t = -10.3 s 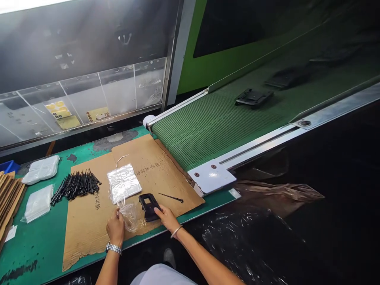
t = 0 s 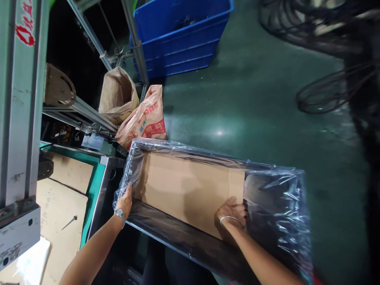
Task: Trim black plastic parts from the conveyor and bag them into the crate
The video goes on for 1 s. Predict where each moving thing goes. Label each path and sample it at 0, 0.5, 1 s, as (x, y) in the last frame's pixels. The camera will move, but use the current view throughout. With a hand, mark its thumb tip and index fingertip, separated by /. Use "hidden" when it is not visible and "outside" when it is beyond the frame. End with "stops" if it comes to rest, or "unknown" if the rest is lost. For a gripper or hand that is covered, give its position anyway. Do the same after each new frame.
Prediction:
brown cardboard sheet: hidden (193, 191) (185, 190)
left hand: (129, 200)/(134, 190) (160, 207)/(168, 200) (218, 211)/(228, 197)

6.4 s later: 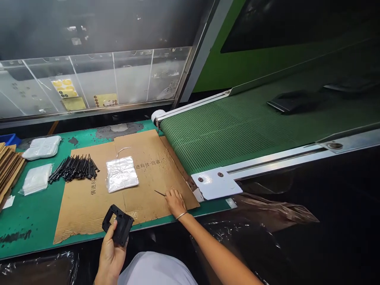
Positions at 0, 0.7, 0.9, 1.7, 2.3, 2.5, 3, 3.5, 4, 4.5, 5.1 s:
black plastic part: (118, 224) (118, 224) (117, 222) (118, 221) (120, 226) (126, 232) (126, 234) (123, 237) (127, 252) (137, 277) (133, 265)
thin black trimming tool: (163, 195) (144, 196) (143, 198) (134, 215) (134, 222) (137, 211) (140, 231) (135, 263) (140, 224) (139, 244) (151, 240)
left hand: (118, 223)/(117, 219) (117, 222)/(116, 219) (117, 220)/(115, 218) (118, 220)/(119, 216) (119, 226)/(119, 223) (125, 231)/(125, 228) (127, 231)/(126, 220) (124, 233)/(123, 227) (127, 241)/(123, 223) (126, 270)/(126, 248) (122, 251)/(124, 231)
right hand: (166, 197)/(165, 198) (142, 197)/(143, 201) (143, 200)/(141, 204) (135, 217)/(133, 227) (135, 226)/(139, 237) (139, 211)/(143, 222) (138, 231)/(142, 239) (142, 252)/(147, 261) (141, 225)/(146, 238) (146, 244)/(151, 256) (158, 243)/(157, 255)

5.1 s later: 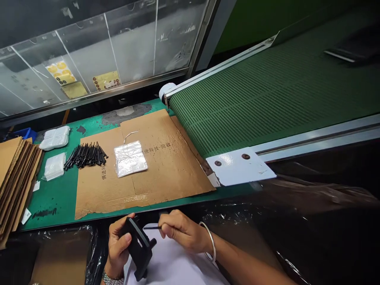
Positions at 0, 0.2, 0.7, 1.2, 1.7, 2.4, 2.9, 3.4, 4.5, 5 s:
black plastic part: (139, 247) (143, 239) (132, 213) (135, 224) (134, 225) (119, 229) (115, 230) (116, 230) (132, 203) (143, 189)
thin black trimming tool: (156, 227) (153, 220) (143, 233) (144, 219) (140, 216) (156, 181) (167, 175) (165, 174) (168, 176) (168, 176)
left hand: (128, 235)/(131, 216) (138, 228)/(137, 206) (127, 203)/(124, 192) (131, 213)/(128, 198) (127, 218)/(123, 197) (120, 220)/(126, 205) (120, 219)/(125, 212) (118, 220)/(124, 212) (130, 215)/(130, 211) (120, 215)/(119, 211)
right hand: (162, 232)/(163, 241) (153, 237)/(154, 231) (148, 238)/(145, 230) (140, 218)/(149, 225) (143, 220)/(150, 228) (159, 184)/(160, 188) (168, 180)/(169, 179) (160, 183)/(159, 178) (135, 200)/(131, 195) (128, 170)/(126, 170)

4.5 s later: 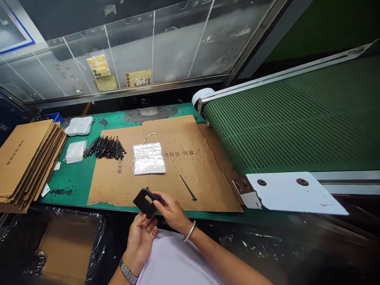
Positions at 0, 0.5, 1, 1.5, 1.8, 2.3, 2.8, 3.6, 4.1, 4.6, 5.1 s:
black plastic part: (147, 203) (159, 191) stops
clear plastic bag: hidden hidden hidden hidden (142, 160) (141, 175) (143, 194) (152, 204) (169, 209) (162, 200) (161, 201)
left hand: (146, 214)/(146, 210) (135, 212)/(133, 207) (128, 202)/(129, 198) (141, 178)/(140, 164) (144, 177)/(143, 166) (135, 174)/(130, 160) (137, 184)/(142, 185) (145, 187)/(152, 192) (153, 198)/(154, 191) (153, 195)/(152, 199) (151, 197)/(150, 200)
right hand: (154, 200)/(150, 194) (145, 169)/(144, 169) (138, 165)/(140, 168) (140, 162)/(142, 165) (139, 157)/(143, 160) (133, 170)/(138, 173) (150, 189)/(154, 195) (162, 204)/(168, 211) (163, 201)/(165, 208) (167, 203)/(170, 213) (167, 207)/(171, 213)

